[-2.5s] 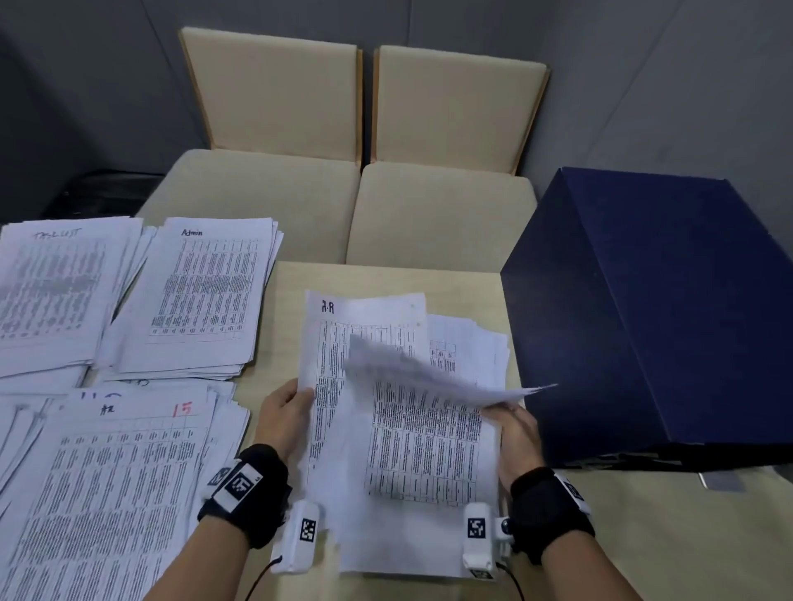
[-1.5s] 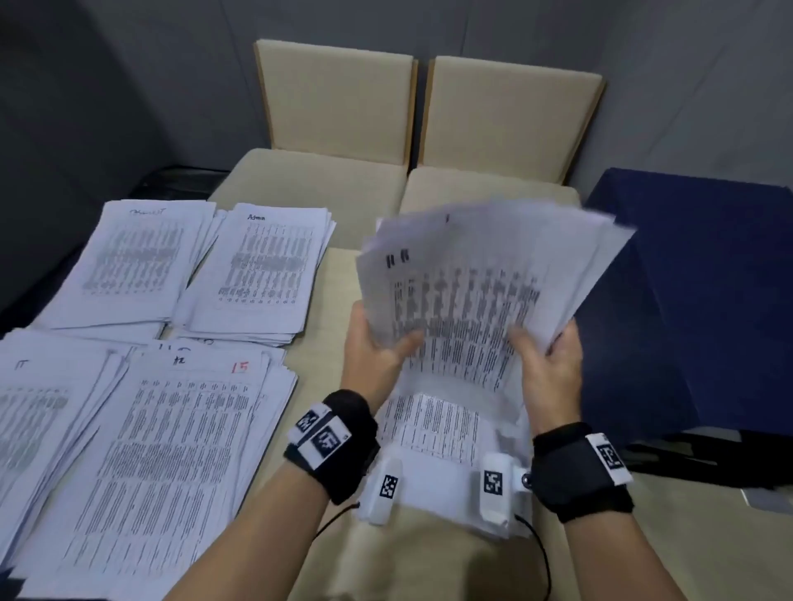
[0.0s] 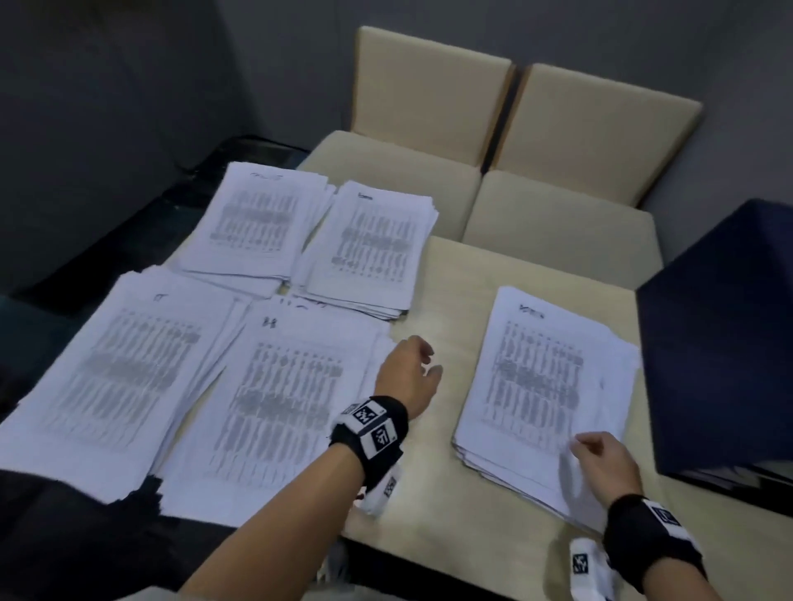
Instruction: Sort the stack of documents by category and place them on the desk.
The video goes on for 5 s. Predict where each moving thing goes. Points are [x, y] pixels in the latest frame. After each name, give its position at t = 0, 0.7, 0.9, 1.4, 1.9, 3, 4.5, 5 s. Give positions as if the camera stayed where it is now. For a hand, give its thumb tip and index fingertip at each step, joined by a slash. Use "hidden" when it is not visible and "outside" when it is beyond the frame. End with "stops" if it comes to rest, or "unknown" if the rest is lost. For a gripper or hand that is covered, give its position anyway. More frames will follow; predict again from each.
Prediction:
bundle of printed sheets marked ADMIN: [535, 387] [543, 382] [571, 404] [559, 407] [557, 407] [557, 411] [560, 423] [557, 432]
left hand: [438, 364]/[429, 353] [502, 351]/[484, 352] [489, 357]/[480, 366] [495, 363]/[503, 374] [487, 362]/[473, 367] [466, 345]/[461, 355] [475, 337]/[459, 353] [479, 361]/[488, 351]
right hand: [573, 445]/[576, 443] [589, 383]/[603, 401] [636, 416]/[636, 423] [607, 411]/[610, 416] [616, 410]/[622, 401] [619, 418]/[618, 409] [623, 433]/[632, 427] unknown

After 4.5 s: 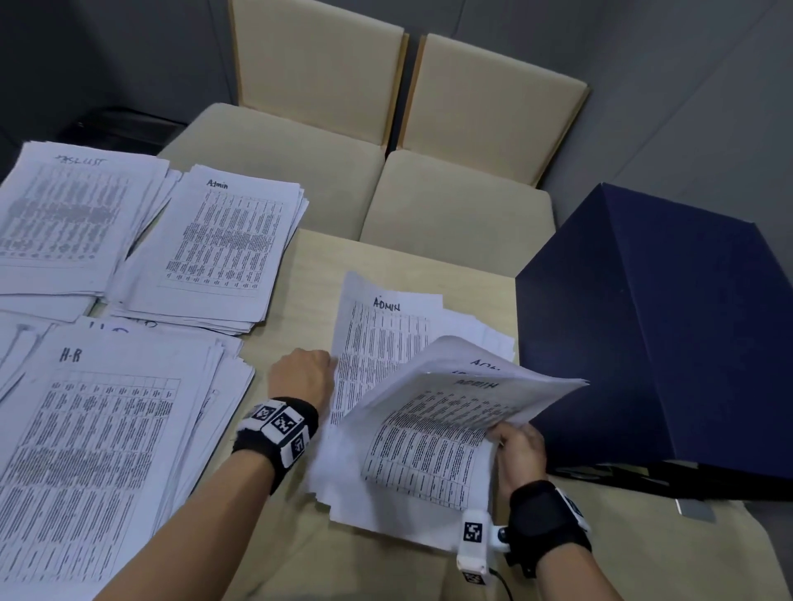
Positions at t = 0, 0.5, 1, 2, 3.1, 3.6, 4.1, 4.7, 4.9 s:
bundle of printed sheets marked ADMIN: [431, 434] [426, 446] [422, 439] [356, 283] [220, 254] stops
thick bundle of printed sheets marked HR: hidden [418, 366] [418, 366] [418, 366] [445, 405] [424, 448] [411, 420] [418, 432] [418, 430]
left hand: [335, 350]/[322, 367] [338, 377]/[349, 365] [338, 405]/[367, 373] [302, 300]/[303, 300] [355, 339]/[335, 340] [333, 365]/[316, 385] [347, 379]/[340, 375] [338, 372]/[350, 370] [335, 364]/[349, 371]

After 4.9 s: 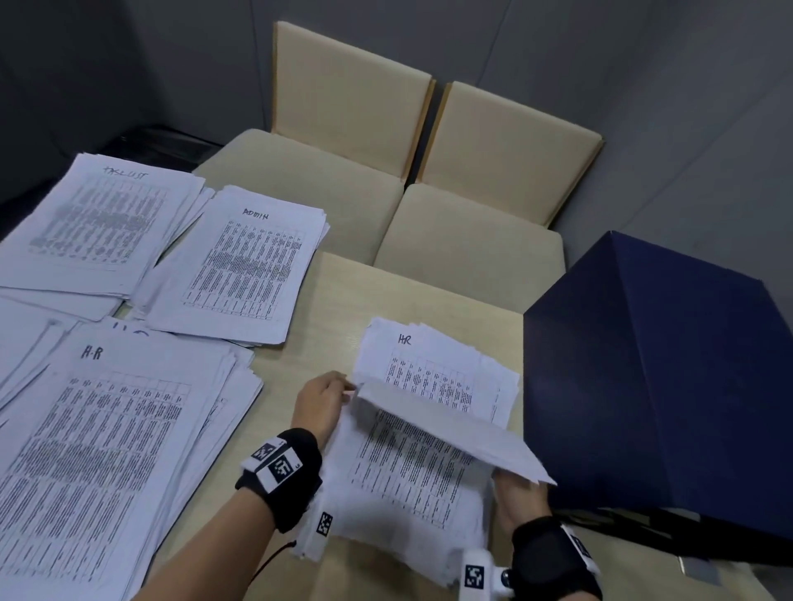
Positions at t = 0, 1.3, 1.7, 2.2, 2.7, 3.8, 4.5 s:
left hand: [342, 383]/[355, 391] [342, 398]/[330, 414] [321, 392]/[321, 399] [361, 401]/[329, 406] [322, 397]/[349, 380] [340, 391]/[329, 408] [333, 387]/[322, 405]
right hand: [483, 439]/[483, 451] [483, 450]/[491, 437] [476, 452]/[474, 443] [477, 440]/[480, 433] [475, 445]/[472, 431] [478, 452]/[475, 440] [481, 448]/[490, 441]

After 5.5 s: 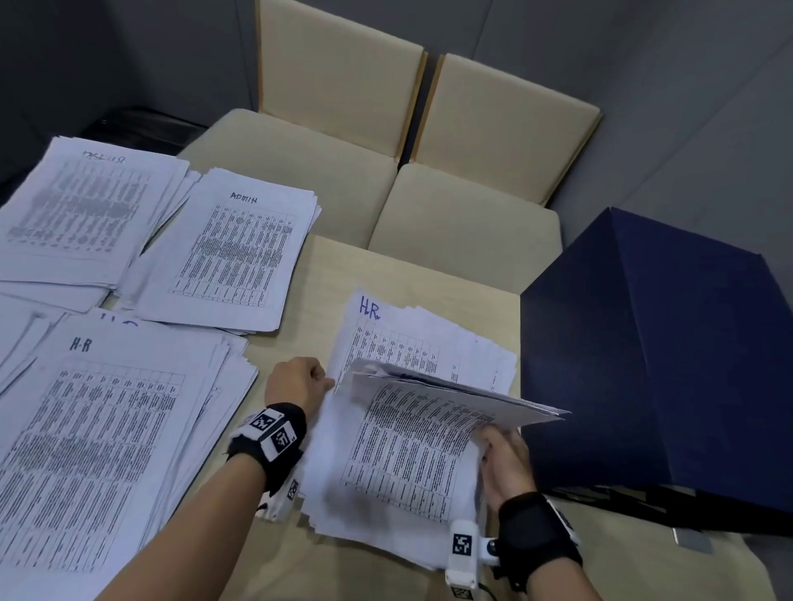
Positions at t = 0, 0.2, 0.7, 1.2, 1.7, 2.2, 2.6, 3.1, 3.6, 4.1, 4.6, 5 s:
left hand: [330, 377]/[318, 386] [325, 370]/[315, 385] [348, 384]/[328, 386] [327, 355]/[315, 375] [334, 384]/[353, 387] [355, 370]/[337, 388] [357, 382]/[355, 392] [352, 372]/[355, 365] [377, 399]/[363, 392] [353, 361]/[352, 361] [345, 358]/[329, 383] [364, 411]/[366, 401]
right hand: [475, 433]/[481, 427] [474, 436]/[477, 431] [477, 433]/[486, 429] [478, 433]/[485, 421] [471, 422]/[463, 414] [485, 434]/[478, 422] [483, 413]/[473, 399] [489, 425]/[487, 424] [488, 428]/[484, 426] [495, 426]/[489, 417] [493, 425]/[487, 418] [482, 412]/[476, 407]

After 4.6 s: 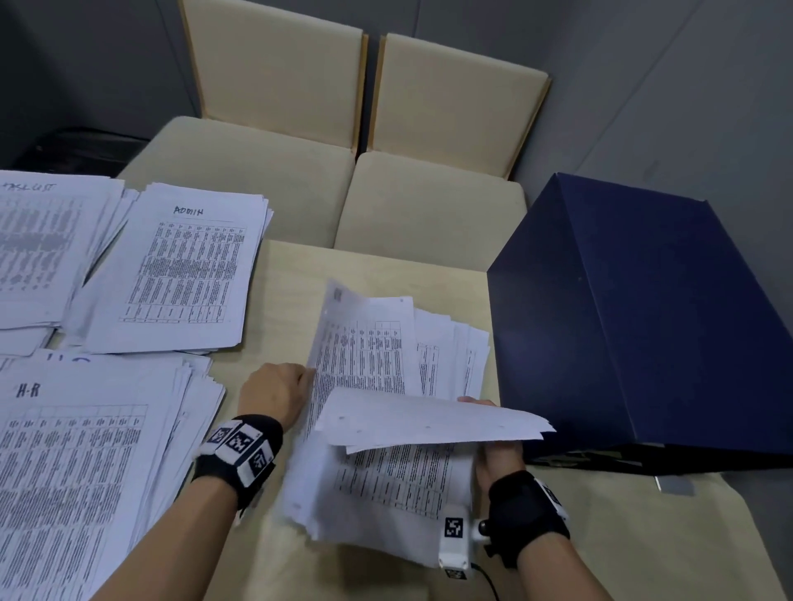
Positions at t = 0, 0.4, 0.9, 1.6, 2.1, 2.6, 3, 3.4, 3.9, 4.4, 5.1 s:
thick bundle of printed sheets marked HR: [399, 440] [390, 442] [426, 338] [359, 364] [50, 489] [26, 511] stops
bundle of printed sheets marked Admin: hidden [389, 394] [389, 394] [389, 394] [389, 394] [389, 394] [389, 394] [389, 409] [422, 412] [403, 420] [396, 428]
left hand: [312, 363]/[300, 390] [335, 414]/[336, 403] [387, 326]/[386, 323] [281, 391]/[274, 378] outside [50, 461]/[45, 456] [303, 399]/[286, 379] [331, 387]/[324, 381] [300, 384]/[297, 396] [307, 361]/[281, 382] [302, 394]/[286, 404]
right hand: [469, 407]/[462, 401] [456, 395]/[449, 391] [475, 341]/[477, 332] [407, 365]/[412, 354] [379, 448]/[379, 446] [411, 447]/[413, 449] [442, 422]/[455, 415] [433, 394]/[447, 400] [483, 407]/[479, 398] [459, 415]/[457, 405] [450, 414]/[454, 381]

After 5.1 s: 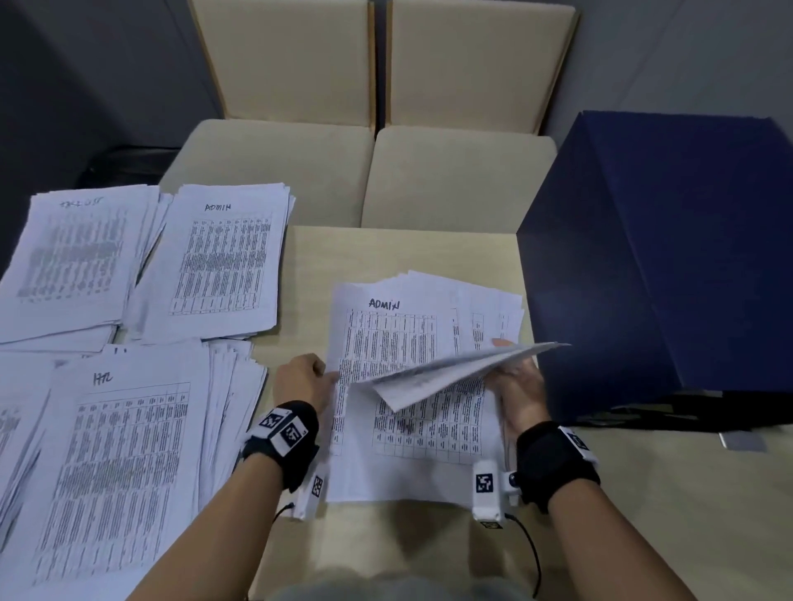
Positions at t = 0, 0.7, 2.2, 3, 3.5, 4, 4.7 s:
bundle of printed sheets marked Admin: [431, 397] [429, 401] [430, 402] [408, 269] [262, 219] [220, 255] [208, 258]
left hand: [337, 369]/[323, 379] [334, 383]/[355, 372] [337, 375]/[346, 366] [347, 281]/[326, 269] [199, 240]/[198, 236] [172, 276]/[137, 269] [340, 367]/[324, 357]
right hand: [484, 379]/[486, 347] [488, 374]/[488, 368] [497, 364]/[483, 362] [478, 274]/[477, 248] [452, 336]/[461, 330] [445, 380]/[464, 358] [455, 371]/[470, 368]

